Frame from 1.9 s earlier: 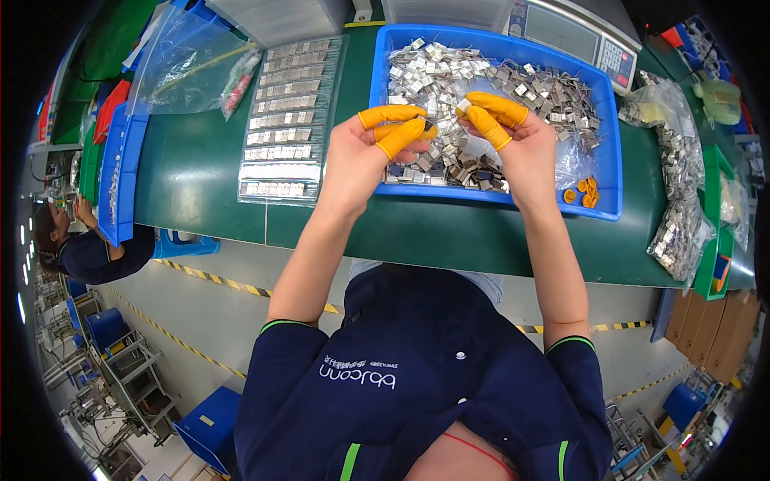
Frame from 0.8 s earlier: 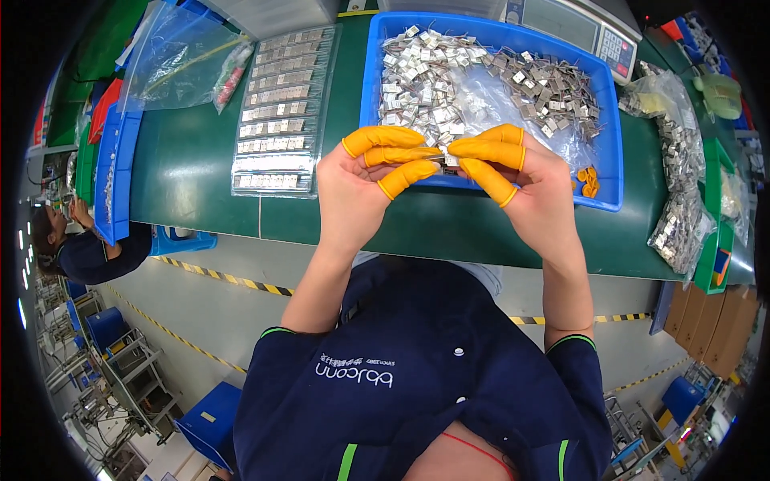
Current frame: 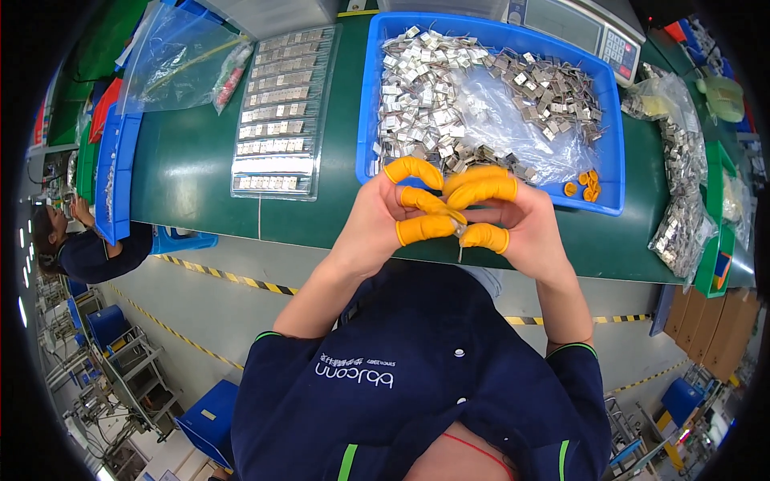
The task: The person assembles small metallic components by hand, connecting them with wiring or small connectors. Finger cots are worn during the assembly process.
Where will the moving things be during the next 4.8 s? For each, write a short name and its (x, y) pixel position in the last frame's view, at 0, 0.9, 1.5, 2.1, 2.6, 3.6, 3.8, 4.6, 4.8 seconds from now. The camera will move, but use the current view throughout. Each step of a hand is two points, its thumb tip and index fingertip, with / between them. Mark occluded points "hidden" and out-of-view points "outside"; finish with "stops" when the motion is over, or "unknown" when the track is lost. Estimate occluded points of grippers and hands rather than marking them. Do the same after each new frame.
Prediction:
small metal component: hidden hidden (418, 118) (428, 141) (447, 193) hidden hidden hidden hidden
small metal shell with wire: hidden hidden (440, 115) (447, 141) (460, 201) hidden hidden hidden hidden
small metal component: hidden hidden hidden hidden hidden hidden hidden (417, 108) (404, 94)
small metal shell with wire: hidden hidden hidden hidden hidden hidden hidden (454, 109) (437, 114)
left hand: (449, 223)/(440, 185) (397, 150)/(401, 140) (402, 136)/(403, 123) (421, 165)/(425, 147) (430, 202)/(436, 187) (401, 157)/(400, 147) (401, 155)/(404, 146) (412, 118)/(407, 100) (396, 113)/(398, 95)
right hand: (459, 236)/(459, 195) (454, 146)/(449, 138) (457, 127)/(454, 109) (462, 149)/(456, 130) (467, 206)/(456, 179) (435, 134)/(421, 119) (458, 123)/(449, 111) (460, 122)/(455, 99) (447, 127)/(447, 104)

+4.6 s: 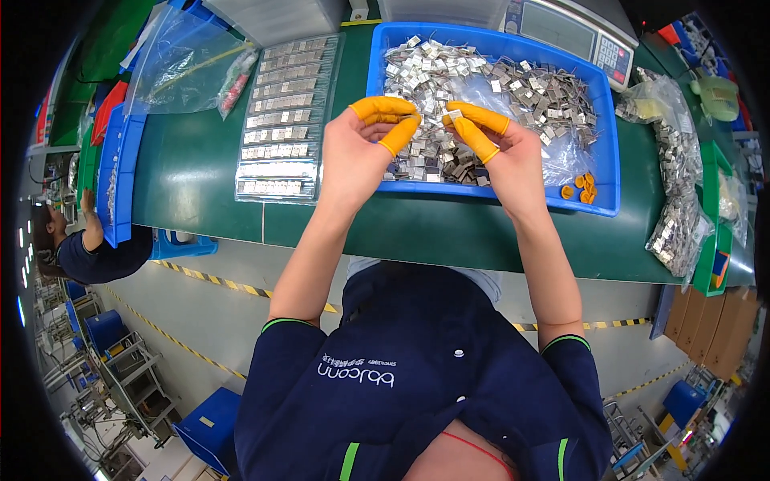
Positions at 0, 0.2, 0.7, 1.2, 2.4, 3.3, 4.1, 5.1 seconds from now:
small metal component: (419, 114) (406, 100) (422, 138) (440, 164) hidden hidden hidden hidden
small metal shell with wire: (454, 115) (438, 120) (436, 141) (447, 177) hidden hidden hidden hidden
small metal component: hidden hidden hidden hidden hidden (437, 135) (449, 145) (468, 191)
small metal shell with wire: hidden hidden hidden hidden hidden (469, 121) (463, 147) (478, 204)
left hand: (414, 124)/(409, 107) (398, 118)/(401, 102) (405, 138)/(417, 121) (427, 162)/(422, 139) (414, 158)/(411, 149) (419, 149)/(421, 135) (441, 154)/(441, 132) (459, 195)/(446, 131)
right hand: (460, 127)/(454, 106) (448, 132)/(447, 110) (450, 149)/(452, 127) (446, 186)/(449, 145) (458, 142)/(446, 129) (464, 133)/(470, 123) (477, 159)/(475, 139) (477, 207)/(479, 168)

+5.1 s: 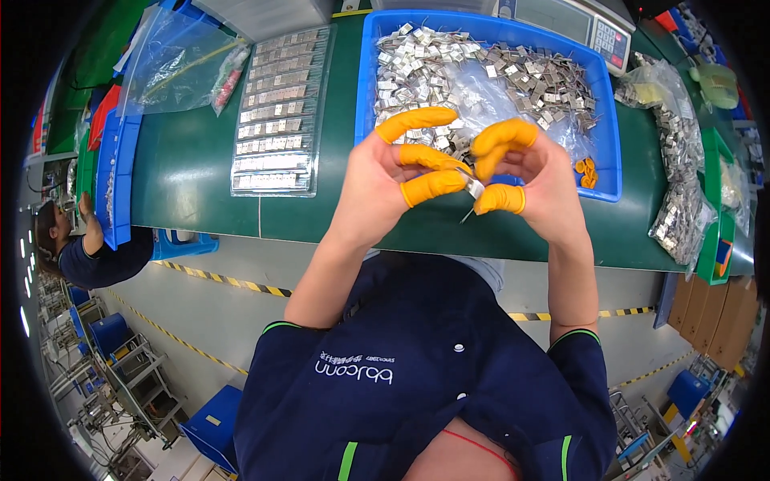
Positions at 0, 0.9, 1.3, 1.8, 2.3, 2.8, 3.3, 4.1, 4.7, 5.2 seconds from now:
small metal component: hidden hidden hidden hidden (406, 102) (440, 108) (430, 110) (453, 125) hidden hidden
small metal shell with wire: hidden hidden hidden (457, 90) (432, 104) (445, 77) (484, 104) (469, 128) hidden hidden
left hand: (454, 180)/(439, 116) (409, 149)/(413, 133) (417, 146)/(420, 132) (434, 142)/(430, 128) (397, 113)/(397, 96) (425, 121)/(421, 100) (416, 119)/(412, 101) (442, 134)/(429, 103) (434, 104)/(424, 74) (413, 130)/(413, 117)
right hand: (474, 192)/(475, 152) (453, 116)/(444, 98) (451, 103)/(447, 91) (473, 89)/(460, 75) (451, 109)/(440, 98) (456, 85)/(455, 67) (491, 114)/(496, 85) (480, 142)/(491, 108) (509, 83)/(506, 64) (458, 117)/(454, 109)

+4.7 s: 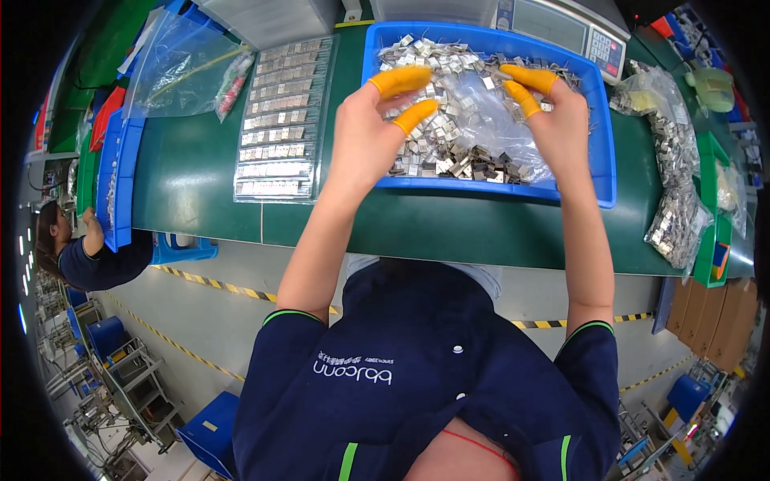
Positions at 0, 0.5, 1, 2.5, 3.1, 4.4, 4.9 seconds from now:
small metal component: hidden hidden (411, 106) (434, 147) (446, 174) hidden hidden
small metal shell with wire: hidden hidden (432, 112) (448, 144) (459, 179) hidden hidden
left hand: (434, 115)/(425, 86) (414, 139)/(414, 127) (405, 117)/(396, 101) (420, 161)/(425, 144) (438, 186)/(444, 170) (413, 151)/(403, 142) (432, 151)/(430, 141)
right hand: (506, 94)/(504, 76) (457, 127)/(453, 119) (447, 125)/(447, 111) (462, 147)/(456, 134) (463, 180)/(464, 171) (458, 144)/(455, 131) (481, 129)/(481, 100)

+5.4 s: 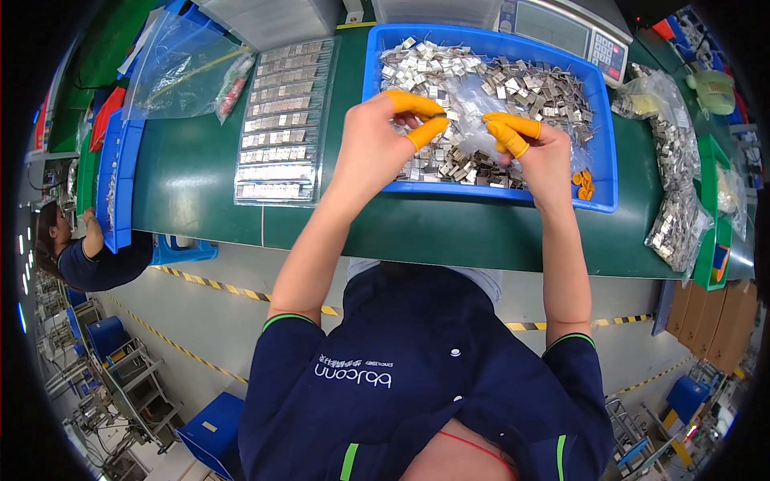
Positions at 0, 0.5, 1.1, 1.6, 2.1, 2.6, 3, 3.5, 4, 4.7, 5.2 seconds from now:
small metal component: (446, 115) (434, 129) (449, 145) (454, 152) hidden hidden hidden hidden hidden hidden hidden
small metal shell with wire: (485, 120) (452, 135) (458, 155) (459, 158) hidden hidden hidden hidden hidden hidden hidden
small metal component: hidden hidden hidden hidden hidden hidden hidden (429, 122) (421, 121) (446, 153) (450, 158)
small metal shell with wire: hidden hidden hidden hidden hidden hidden (469, 114) (451, 120) (450, 129) (456, 150) (462, 155)
left hand: (437, 126)/(429, 107) (415, 139)/(430, 128) (432, 152)/(438, 140) (439, 155)/(452, 154) (412, 154)/(407, 141) (416, 154)/(413, 144) (417, 167)/(422, 154) (417, 127)/(421, 114) (413, 128)/(405, 104) (439, 164)/(436, 145) (440, 177)/(446, 152)
right hand: (492, 132)/(489, 120) (459, 152)/(467, 129) (460, 170)/(469, 141) (452, 170)/(453, 135) (448, 146)/(437, 123) (453, 133)/(449, 118) (476, 122)/(474, 106) (458, 134)/(456, 114) (456, 144)/(454, 130) (468, 157)/(468, 136) (480, 167)/(480, 150)

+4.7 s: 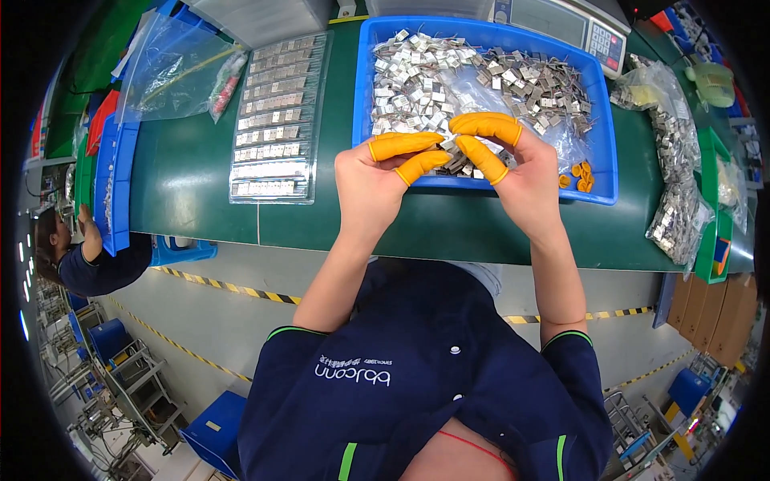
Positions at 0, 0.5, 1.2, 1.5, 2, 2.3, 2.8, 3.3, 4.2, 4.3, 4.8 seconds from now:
small metal component: (442, 146) (446, 151) (456, 165) hidden hidden hidden hidden hidden hidden hidden hidden
small metal shell with wire: (451, 142) (458, 147) (463, 168) hidden hidden hidden hidden hidden hidden hidden hidden
small metal component: hidden hidden hidden hidden hidden (419, 105) (379, 111) (413, 139) (429, 129) (433, 133) (455, 171)
small metal shell with wire: hidden hidden hidden hidden hidden hidden hidden (430, 115) (454, 131) (448, 134) (465, 181)
left hand: (434, 157)/(431, 138) (436, 170)/(441, 145) (444, 173)/(450, 159) (403, 143)/(400, 126) (419, 139)/(409, 126) (412, 120)/(402, 101) (371, 125)/(364, 101) (420, 149)/(417, 122) (418, 145)/(424, 130) (419, 148)/(425, 130) (443, 175)/(446, 165)
right hand: (464, 149)/(463, 127) (476, 159)/(477, 142) (469, 174)/(468, 153) (494, 97)/(492, 74) (450, 130)/(443, 113) (437, 111)/(430, 97) (437, 138)/(424, 127) (443, 126)/(437, 95) (471, 138)/(477, 113) (466, 144)/(470, 119) (470, 180)/(470, 151)

